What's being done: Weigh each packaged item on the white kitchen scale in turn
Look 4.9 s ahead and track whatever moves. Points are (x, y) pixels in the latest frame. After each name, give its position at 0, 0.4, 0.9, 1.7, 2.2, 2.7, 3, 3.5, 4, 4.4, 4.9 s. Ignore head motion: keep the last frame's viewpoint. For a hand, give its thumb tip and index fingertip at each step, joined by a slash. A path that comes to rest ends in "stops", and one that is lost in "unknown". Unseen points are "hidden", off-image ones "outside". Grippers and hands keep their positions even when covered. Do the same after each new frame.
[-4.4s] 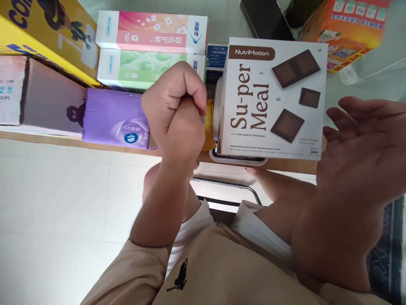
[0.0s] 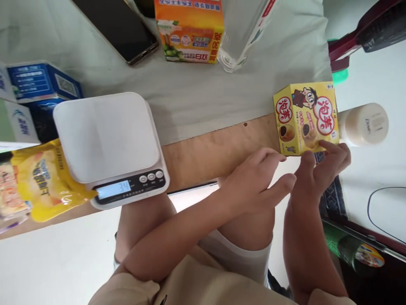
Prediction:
yellow cream puff box: (307, 119) (296, 129) hidden hidden hidden hidden hidden outside (25, 171) (25, 171) hidden
left hand: (307, 172)/(291, 163) (306, 168)/(277, 136) unknown
right hand: (302, 155)/(315, 146) (290, 156)/(331, 142) (246, 183)/(281, 132) (174, 159)/(178, 140) (182, 160)/(179, 148) (180, 161)/(176, 151) (172, 167)/(173, 157) (153, 185)/(147, 150) (165, 180)/(163, 145) (165, 179)/(164, 145) unknown

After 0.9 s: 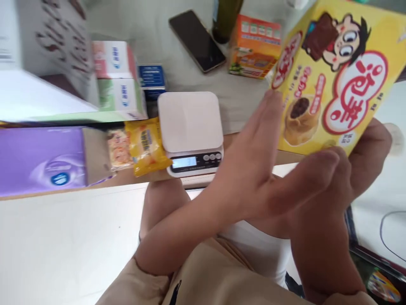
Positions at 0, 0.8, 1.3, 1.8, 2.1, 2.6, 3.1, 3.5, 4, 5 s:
yellow cream puff box: (336, 80) (164, 110) (164, 110) (164, 110) (164, 110) (186, 111) (190, 121) (190, 121) (188, 123) outside
left hand: (359, 150)/(316, 91) (67, 107)/(108, 124) (117, 141)/(118, 152) (131, 114)/(114, 145) (141, 145)/(105, 153) (172, 137)/(141, 150) (148, 126)/(108, 151) (146, 125)/(105, 152) (166, 132)/(159, 136) unknown
right hand: (319, 144)/(339, 119) (257, 132)/(245, 125) (254, 137)/(245, 131) (251, 138)/(240, 134) (247, 140)/(237, 138) (231, 152)/(229, 127) (244, 147)/(240, 125) (245, 147)/(241, 126) unknown

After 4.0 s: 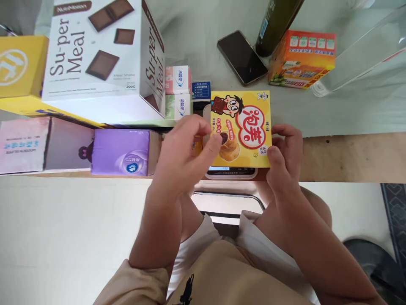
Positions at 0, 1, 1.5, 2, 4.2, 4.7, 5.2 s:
yellow cream puff box: (240, 130) (202, 7) (199, 33) (191, 51) stops
round Dove jar: hidden hidden hidden hidden (247, 121) (238, 122) (238, 122)
left hand: (218, 136)/(210, 139) (104, 126)/(126, 170) (112, 120)/(129, 172) unknown

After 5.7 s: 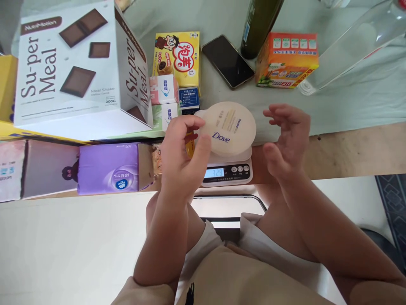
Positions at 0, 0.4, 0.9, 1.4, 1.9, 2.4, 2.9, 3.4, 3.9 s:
round Dove jar: (228, 130) (227, 133) (199, 29) (183, 41) (173, 48) stops
orange soap pack: (287, 60) (287, 60) (287, 60) (287, 60) (287, 60) (286, 56) (283, 56) (282, 70) (282, 99)
left hand: (209, 131)/(207, 125) (200, 127)/(210, 116) (152, 125)/(178, 111) (154, 117)/(191, 115) (205, 128)/(229, 109) (225, 118)/(243, 115) (210, 122)/(230, 120) (220, 122)/(240, 123) (240, 131)/(255, 135)
right hand: (260, 150)/(271, 116) (215, 164)/(231, 107) (180, 64)/outside unknown

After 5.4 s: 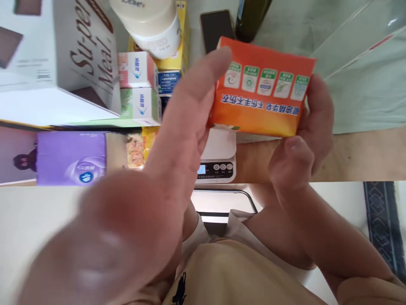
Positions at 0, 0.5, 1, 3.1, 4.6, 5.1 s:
orange soap pack: (261, 89) (222, 107) (176, 129) outside outside outside

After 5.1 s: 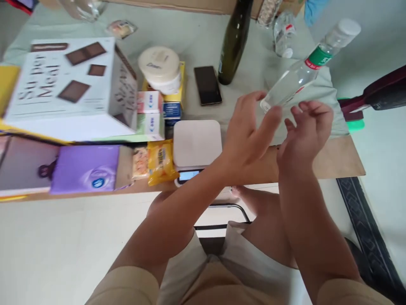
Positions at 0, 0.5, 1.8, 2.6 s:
clear plastic bottle with red and green label: (301, 75) (305, 72) (212, 129) (206, 130)
left hand: (273, 103)/(268, 100) (297, 95)/(290, 73) (183, 164)/(173, 110) (169, 165)/(177, 137)
right hand: (292, 118)/(301, 110) (311, 96)/(301, 83) (204, 163)/(217, 121) (208, 165)/(217, 128)

